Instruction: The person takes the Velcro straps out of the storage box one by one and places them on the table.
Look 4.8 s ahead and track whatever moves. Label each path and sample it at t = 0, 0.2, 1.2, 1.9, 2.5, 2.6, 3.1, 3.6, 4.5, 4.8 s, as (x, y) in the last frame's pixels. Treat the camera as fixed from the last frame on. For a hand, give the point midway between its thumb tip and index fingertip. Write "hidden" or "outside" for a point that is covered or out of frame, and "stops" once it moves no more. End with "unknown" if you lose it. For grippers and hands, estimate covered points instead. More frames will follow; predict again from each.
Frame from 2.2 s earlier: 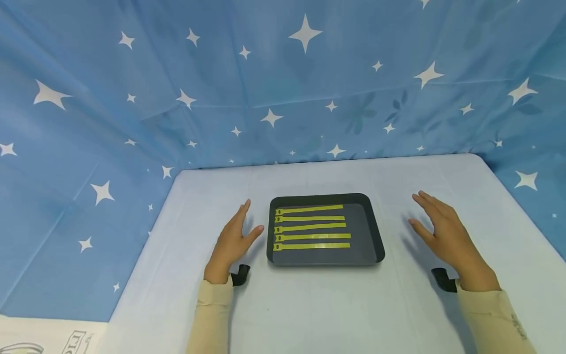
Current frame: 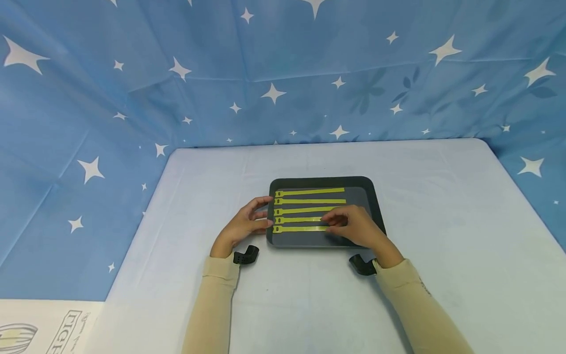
yellow Velcro strap: (312, 229) (312, 229) (312, 233) (373, 215) (404, 202) (405, 201) (396, 206) stops
right hand: (330, 227) (326, 229) (328, 232) (374, 202) (406, 196) (406, 197) (401, 200) (397, 203) (400, 200) (397, 196)

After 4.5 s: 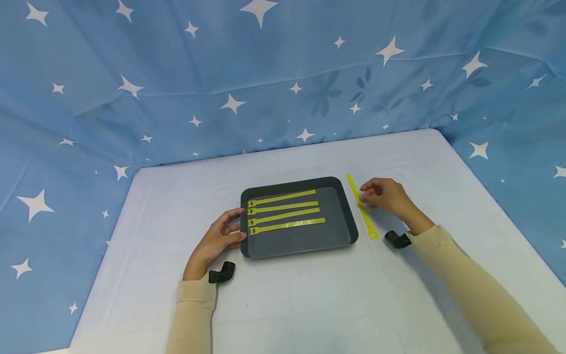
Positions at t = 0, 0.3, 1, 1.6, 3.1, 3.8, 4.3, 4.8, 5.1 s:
yellow Velcro strap: (287, 225) (287, 225) (287, 225) (287, 225) (289, 232) (317, 200) (350, 210) (369, 205) (376, 200)
right hand: (366, 196) (362, 192) (337, 201) (314, 214) (306, 228) (333, 203) (357, 198) (371, 196) (380, 191)

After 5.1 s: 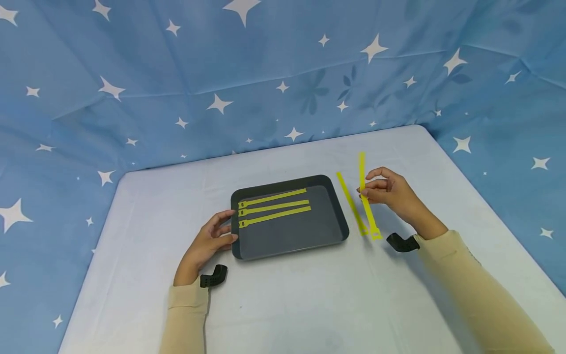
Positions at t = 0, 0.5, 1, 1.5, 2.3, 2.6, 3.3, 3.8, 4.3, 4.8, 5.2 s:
right hand: (369, 188) (367, 188) (367, 191) (366, 193) (366, 187) (360, 182) (335, 180) (313, 184) (294, 195) (286, 209) (287, 213)

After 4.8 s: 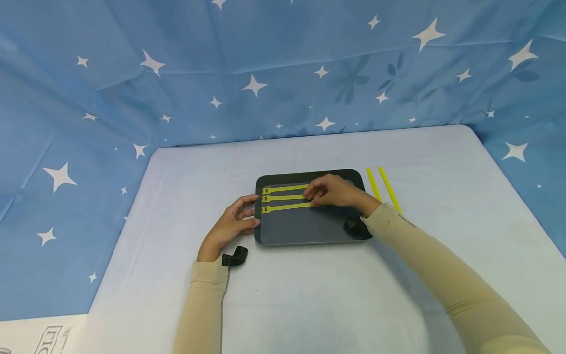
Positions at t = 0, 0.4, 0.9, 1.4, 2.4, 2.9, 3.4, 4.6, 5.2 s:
yellow Velcro strap: (298, 206) (299, 208) (309, 193) (349, 187) (405, 189) (417, 187) (414, 195) (409, 199) (409, 199)
right hand: (312, 201) (313, 206) (322, 196) (355, 175) (409, 176) (417, 178) (415, 183) (417, 188) (409, 178)

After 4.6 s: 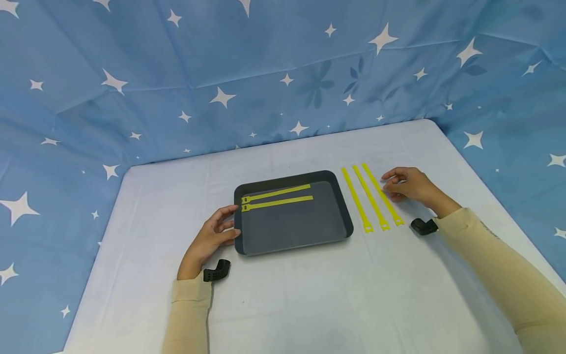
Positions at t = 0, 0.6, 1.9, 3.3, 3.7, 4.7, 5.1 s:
right hand: (388, 183) (380, 175) (338, 168) (299, 182) (292, 188) (290, 200) (294, 197)

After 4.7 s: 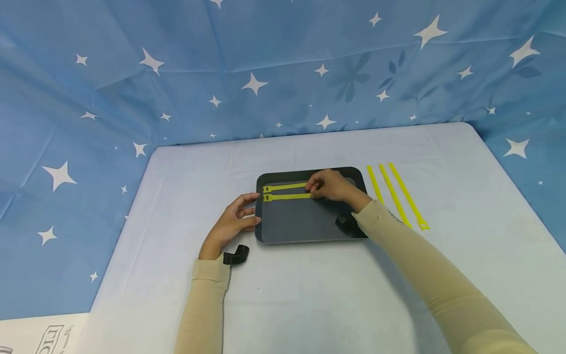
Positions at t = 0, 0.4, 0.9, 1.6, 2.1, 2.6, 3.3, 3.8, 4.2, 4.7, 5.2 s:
yellow Velcro strap: (299, 196) (311, 192) (337, 192) (365, 190) (378, 189) (394, 187) (414, 185) (422, 187) (424, 190) (423, 193) (423, 195)
right hand: (313, 195) (319, 192) (336, 174) (370, 179) (383, 181) (399, 178) (418, 175) (427, 177) (429, 181) (427, 184) (427, 187)

